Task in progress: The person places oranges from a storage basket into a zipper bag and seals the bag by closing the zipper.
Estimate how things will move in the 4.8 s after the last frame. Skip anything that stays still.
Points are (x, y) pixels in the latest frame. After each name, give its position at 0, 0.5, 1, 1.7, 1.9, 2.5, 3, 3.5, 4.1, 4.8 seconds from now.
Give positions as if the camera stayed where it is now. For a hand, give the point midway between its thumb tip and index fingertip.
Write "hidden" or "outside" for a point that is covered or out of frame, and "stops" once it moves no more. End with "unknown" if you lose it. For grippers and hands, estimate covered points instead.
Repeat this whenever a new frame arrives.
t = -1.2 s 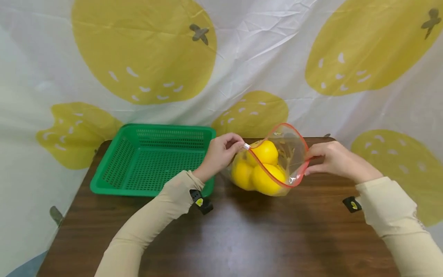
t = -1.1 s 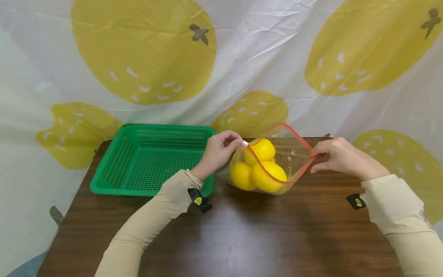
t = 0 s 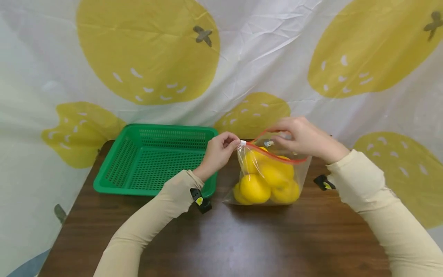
left hand: (241, 141) (242, 141) (242, 146) (258, 153) (258, 152) (256, 154) (253, 152) (249, 152) stops
right hand: (269, 136) (243, 144) (264, 151) (264, 153) (264, 154) (268, 158) (307, 160) (315, 156) (310, 158) (305, 149)

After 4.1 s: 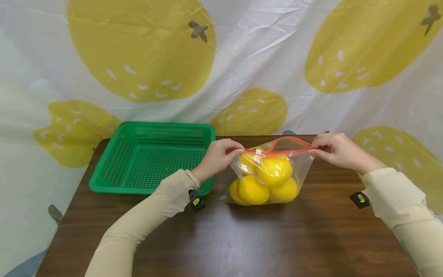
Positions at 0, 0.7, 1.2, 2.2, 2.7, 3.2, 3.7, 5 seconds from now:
left hand: (245, 150) (247, 149) (246, 149) (246, 147) (243, 148) (243, 148) (244, 149) (245, 132)
right hand: (308, 155) (303, 145) (279, 156) (289, 148) (315, 154) (287, 144) (253, 151) (314, 172)

